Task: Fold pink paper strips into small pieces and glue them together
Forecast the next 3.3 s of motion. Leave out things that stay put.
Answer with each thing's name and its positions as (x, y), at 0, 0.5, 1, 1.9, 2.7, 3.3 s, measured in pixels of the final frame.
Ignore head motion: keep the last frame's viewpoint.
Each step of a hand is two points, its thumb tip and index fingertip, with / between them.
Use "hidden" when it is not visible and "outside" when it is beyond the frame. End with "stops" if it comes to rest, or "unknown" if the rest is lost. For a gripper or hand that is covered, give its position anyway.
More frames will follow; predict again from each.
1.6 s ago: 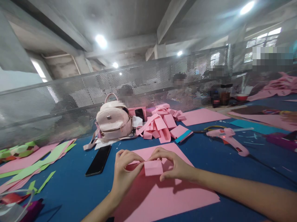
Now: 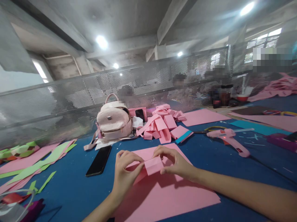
left hand: (143, 160)/(143, 165) (143, 160)/(143, 165) (143, 160)/(143, 164) (143, 159)/(143, 164) (143, 161)/(143, 166) (139, 157)/(140, 157)
right hand: (160, 175)/(155, 161) (160, 175)/(155, 160) (159, 174)/(156, 159) (159, 172)/(156, 143) (160, 172)/(156, 145) (161, 160)/(157, 154)

